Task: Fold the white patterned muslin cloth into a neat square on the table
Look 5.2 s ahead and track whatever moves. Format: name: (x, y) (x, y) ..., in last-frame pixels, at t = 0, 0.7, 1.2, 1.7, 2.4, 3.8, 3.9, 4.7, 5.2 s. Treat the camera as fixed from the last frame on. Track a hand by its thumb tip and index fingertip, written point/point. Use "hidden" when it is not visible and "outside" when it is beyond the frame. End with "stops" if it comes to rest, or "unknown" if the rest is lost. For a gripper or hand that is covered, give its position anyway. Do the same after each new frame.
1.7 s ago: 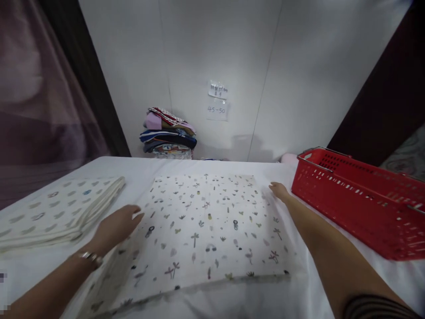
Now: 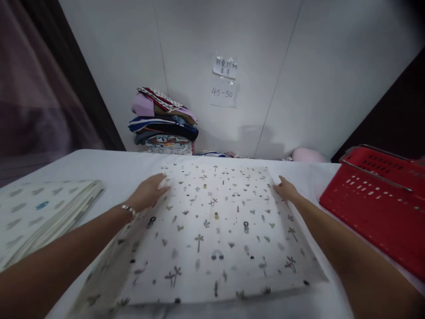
white muslin cloth with small plant print: (214, 211) (218, 232) (217, 226) (221, 226) (223, 238) (220, 240) (220, 239) (220, 237) (224, 243)
left hand: (169, 187)/(166, 178) (194, 315)/(201, 297) (195, 309)/(200, 298) (187, 308)/(198, 298) (145, 316)/(159, 304) outside outside outside outside
right hand: (275, 186)/(280, 177) (280, 298)/(270, 288) (259, 303)/(249, 291) (260, 298)/(244, 285) (237, 306)/(222, 295) (172, 308)/(172, 300) (171, 308)/(173, 300) (168, 316)/(171, 303) outside/(170, 307)

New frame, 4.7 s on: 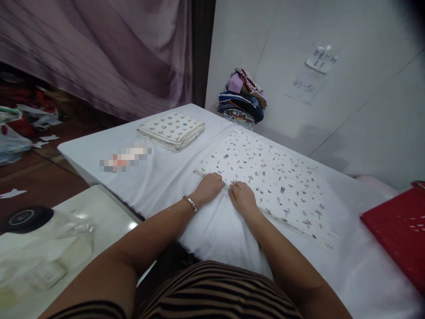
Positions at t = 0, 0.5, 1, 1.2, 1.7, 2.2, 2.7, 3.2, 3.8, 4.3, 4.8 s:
left hand: (224, 186)/(221, 189) (208, 177)/(209, 180) (215, 180)/(214, 183) (215, 181)/(214, 184) (217, 181)/(215, 185) (215, 180)/(213, 184) (211, 179)/(210, 183) (208, 178)/(207, 181) (209, 176)/(210, 178) (209, 177)/(207, 180) (199, 171)/(201, 173)
right hand: (230, 191)/(230, 189) (231, 190)/(230, 189) (232, 189)/(230, 189) (231, 190)/(230, 189) (231, 190)/(230, 189) (231, 190)/(230, 189) (229, 190)/(228, 188) (220, 185)/(220, 184) (221, 180)/(220, 184) (221, 181)/(220, 182) (218, 183)/(216, 183)

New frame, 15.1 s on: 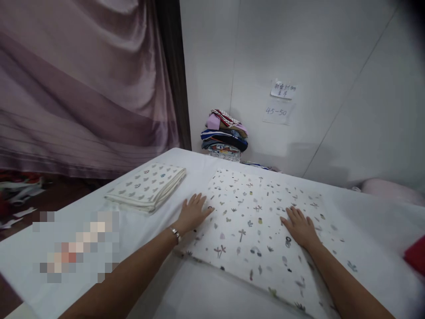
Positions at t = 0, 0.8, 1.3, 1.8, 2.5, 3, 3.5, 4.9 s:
left hand: (212, 210)/(209, 199) (219, 193)/(214, 184) stops

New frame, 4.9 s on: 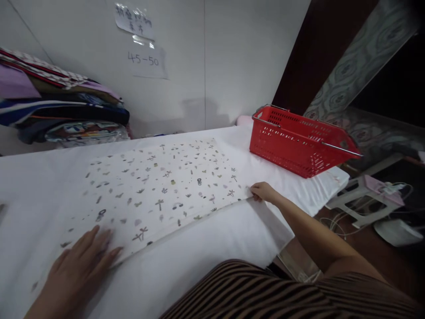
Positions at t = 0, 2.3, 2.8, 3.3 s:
white muslin cloth with small plant print: (163, 181) (148, 191) stops

